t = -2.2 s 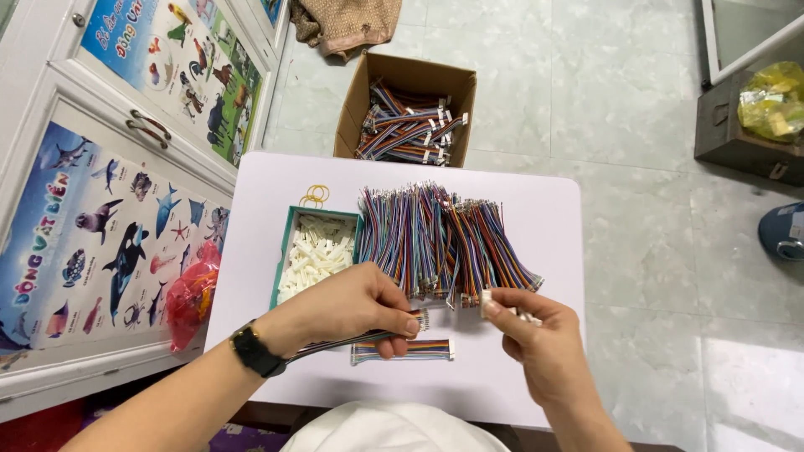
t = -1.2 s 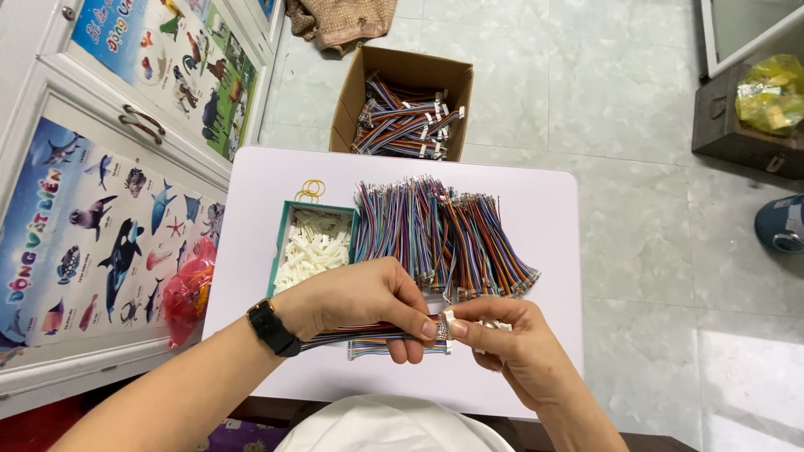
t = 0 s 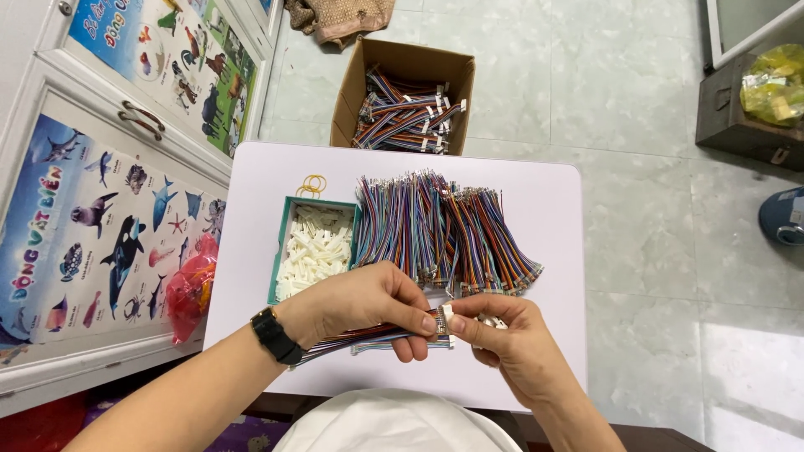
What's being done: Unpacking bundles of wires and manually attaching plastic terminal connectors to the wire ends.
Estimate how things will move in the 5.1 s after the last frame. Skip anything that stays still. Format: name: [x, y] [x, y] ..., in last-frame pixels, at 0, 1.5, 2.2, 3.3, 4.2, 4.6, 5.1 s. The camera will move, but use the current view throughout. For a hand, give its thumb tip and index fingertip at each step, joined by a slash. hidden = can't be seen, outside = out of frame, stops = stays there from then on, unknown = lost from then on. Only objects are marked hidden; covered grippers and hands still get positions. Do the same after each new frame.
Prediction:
multicolored ribbon cable: [368, 334] [381, 317] [372, 315] [378, 322] [453, 236] [435, 259] [434, 337]
white plastic connector: [447, 318] [446, 304] [439, 305] hidden hidden [430, 324] hidden
handful of white connectors: [492, 323] [482, 323] [477, 334] [542, 272] [516, 309] [499, 332] [490, 316]
left hand: [430, 327]/[427, 339] [435, 311]/[427, 328] [430, 310]/[418, 321] [437, 322]/[440, 302] [470, 284]/[479, 286] [431, 231]/[448, 240] [469, 297]/[475, 307]
right hand: [456, 322]/[451, 317] [451, 307]/[447, 305] [448, 308]/[443, 303] [516, 271]/[531, 267] [475, 305]/[467, 311] [461, 321]/[456, 334] [492, 257]/[466, 274]

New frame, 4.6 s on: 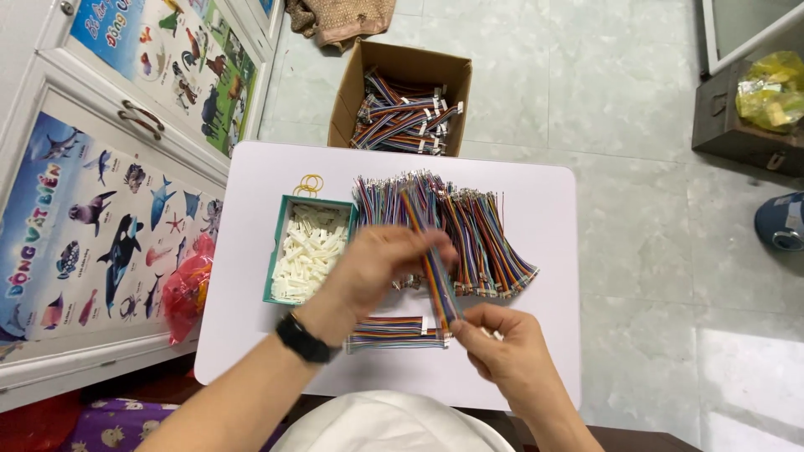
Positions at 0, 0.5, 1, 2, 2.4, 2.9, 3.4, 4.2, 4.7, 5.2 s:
multicolored ribbon cable: [430, 261] [429, 338] [423, 342] [404, 330] [397, 343] [378, 354] [369, 348] [371, 338] stops
white plastic connector: hidden hidden hidden hidden [448, 293] [432, 333] [451, 336] [449, 325] stops
handful of white connectors: [492, 334] [483, 318] [496, 335] [493, 326] [486, 339] [488, 338] [495, 331] [496, 325] stops
left hand: [425, 234]/[442, 242] [462, 299]/[468, 308] [458, 298]/[463, 309] [439, 286]/[451, 295] [440, 311]/[454, 321] [427, 352]/[432, 361] [427, 345]/[428, 357] [430, 333]/[427, 345] stops
right hand: [455, 323]/[450, 335] [485, 260]/[460, 276] [487, 270]/[453, 282] [485, 266]/[458, 273] [465, 303]/[445, 288] [449, 339]/[433, 331] [460, 336]/[452, 332] [457, 327]/[451, 323] stops

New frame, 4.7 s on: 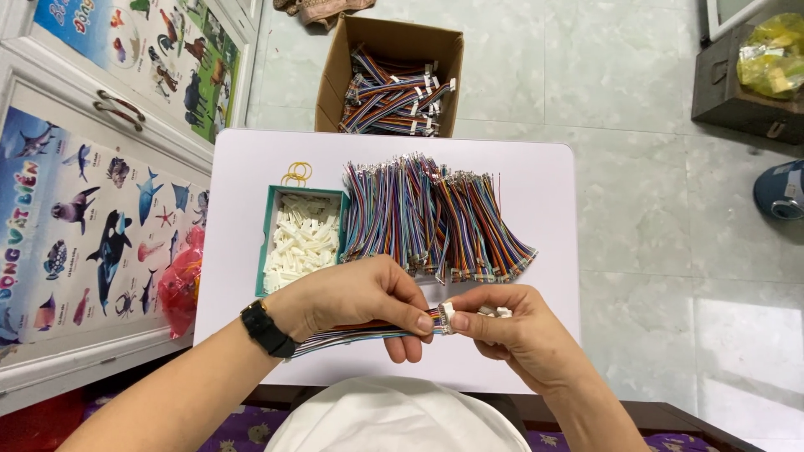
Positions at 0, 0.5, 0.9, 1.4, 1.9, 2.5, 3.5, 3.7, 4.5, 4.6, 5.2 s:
multicolored ribbon cable: [368, 331] [370, 331] [369, 339] [380, 325] [381, 315] [382, 313] [382, 313] hidden hidden hidden hidden
multicolored ribbon cable: hidden hidden hidden hidden hidden hidden [439, 314] [446, 331] [429, 328] [427, 328] [412, 330]
white plastic connector: [448, 315] [450, 312] [445, 311] [449, 307] [443, 310] [431, 307] hidden hidden hidden hidden hidden
handful of white connectors: [495, 313] [496, 312] [490, 317] [496, 313] [487, 316] [536, 262] hidden hidden hidden hidden hidden
left hand: [430, 324]/[426, 338] [435, 324]/[427, 334] [431, 321]/[426, 338] [438, 316]/[429, 329] [431, 316]/[418, 324] [438, 318]/[439, 299] [467, 261]/[479, 269] [484, 289]/[492, 295] [466, 279]/[480, 289] [464, 277]/[479, 285] [458, 279]/[468, 292]
right hand: [459, 318]/[454, 313] [455, 314]/[452, 311] [446, 319]/[443, 315] [453, 310]/[447, 305] [458, 302]/[452, 304] [515, 264]/[528, 256] [490, 309]/[475, 309] [514, 248]/[488, 264] [501, 243]/[487, 282] [501, 243]/[504, 296] [481, 260]/[461, 267]

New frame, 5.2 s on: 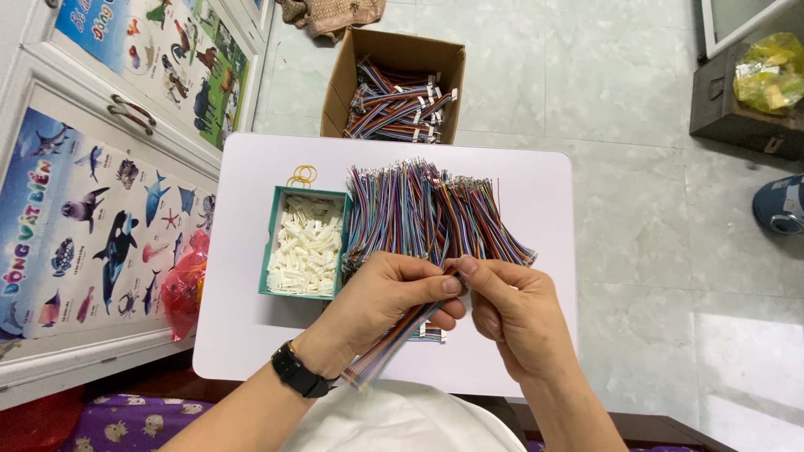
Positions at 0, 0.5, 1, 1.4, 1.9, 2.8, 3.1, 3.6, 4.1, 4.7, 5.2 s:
multicolored ribbon cable: [402, 329] [411, 345] [386, 310] [382, 319] [370, 316] [371, 312] [370, 311] [369, 313] [372, 322] [378, 313] [376, 316]
white plastic connector: hidden [471, 324] [454, 291] [448, 298] [451, 307] [452, 304] [451, 307] [448, 300] [447, 303] [446, 305] [437, 317]
handful of white connectors: hidden [485, 319] [482, 318] [489, 317] [497, 325] [499, 324] [498, 324] [496, 305] [490, 309] [486, 311] [483, 320]
left hand: [448, 280]/[457, 293] [450, 316]/[460, 322] [432, 285]/[440, 297] [443, 314]/[447, 322] [431, 316]/[430, 328] [431, 314]/[428, 327] [430, 313]/[425, 327] [431, 312]/[425, 323] [432, 309]/[428, 326] [437, 309]/[427, 325] [423, 324]/[413, 332]
right hand: [470, 261]/[452, 269] [471, 279]/[457, 273] [467, 286]/[458, 270] [458, 299]/[439, 291] [463, 304]/[453, 303] [461, 301]/[451, 299] [463, 305]/[453, 300] [459, 300]/[452, 295] [451, 307]/[448, 301] [448, 308]/[444, 303] [455, 313]/[449, 313]

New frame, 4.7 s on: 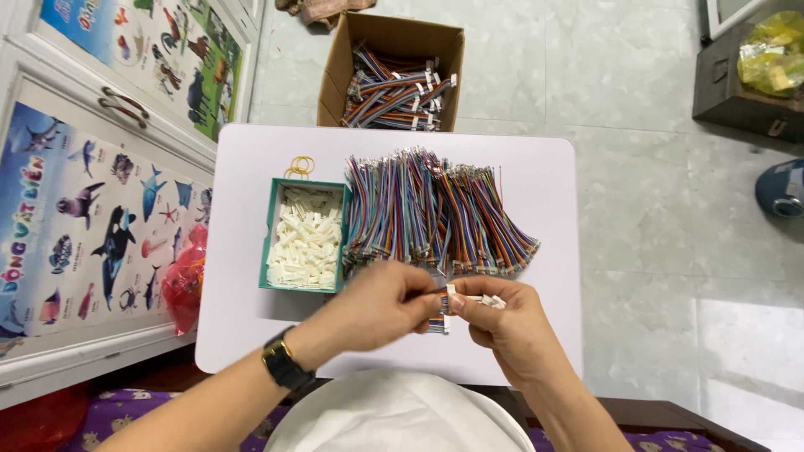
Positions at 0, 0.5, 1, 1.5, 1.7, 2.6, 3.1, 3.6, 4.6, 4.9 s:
multicolored ribbon cable: [382, 308] [381, 310] [367, 301] stops
multicolored ribbon cable: hidden hidden [487, 230] [435, 238] [428, 238] [431, 327] [417, 325] [414, 323] [388, 309] [398, 318]
white plastic connector: [451, 296] [442, 309] hidden hidden hidden hidden hidden hidden hidden [418, 296]
handful of white connectors: [491, 301] [488, 310] [495, 311] [503, 312] [500, 313] [525, 262] [515, 269] [515, 267] [518, 303] [524, 326]
left hand: [442, 301]/[432, 317] [428, 315]/[418, 323] [429, 304]/[427, 295] [467, 289]/[476, 290] [451, 260]/[464, 264] [467, 281]/[471, 293] [456, 279]/[467, 286] [452, 279]/[461, 291] [452, 309]/[454, 287] [479, 340]/[478, 326]
right hand: [453, 299]/[449, 294] [460, 304]/[454, 304] [491, 277]/[498, 285] [466, 306]/[459, 314] [459, 305]/[454, 311] [482, 244]/[462, 262] [473, 247]/[457, 267] [475, 250]/[464, 277] [514, 271]/[495, 264] [504, 289]/[486, 279]

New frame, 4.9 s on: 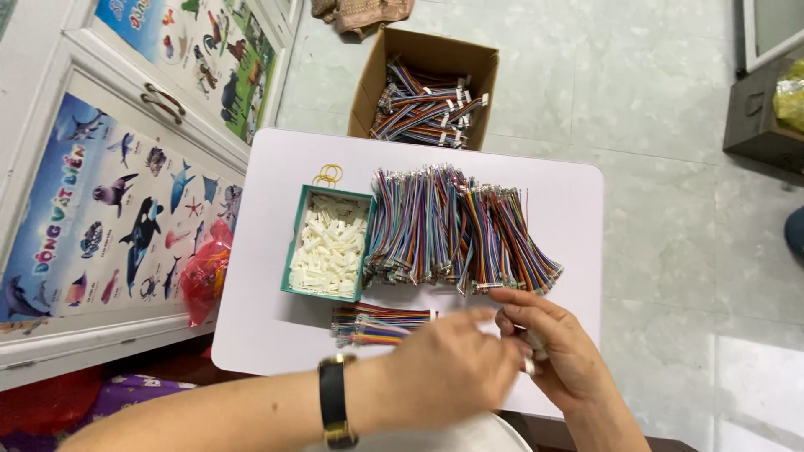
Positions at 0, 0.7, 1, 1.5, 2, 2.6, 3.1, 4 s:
multicolored ribbon cable: [408, 333] [406, 234] [404, 224] [419, 226] [426, 258] [382, 360] [383, 355] [373, 346]
handful of white connectors: [531, 349] [444, 345] [399, 343] [396, 349] [391, 362] [469, 353] [490, 339] [499, 354]
left hand: [488, 361]/[487, 347] [379, 155]/[393, 152] [370, 150]/[388, 149] [416, 166]/[431, 168] [423, 195]/[436, 195] [431, 345]/[434, 359] [430, 320]/[440, 337] [432, 335]/[429, 353]
right hand: [514, 310]/[495, 299] [379, 353]/[361, 342] [349, 351]/[352, 342] [344, 347]/[359, 335] [344, 358]/[360, 340] [452, 322]/[434, 314] [453, 330]/[438, 322] [463, 325]/[446, 317]

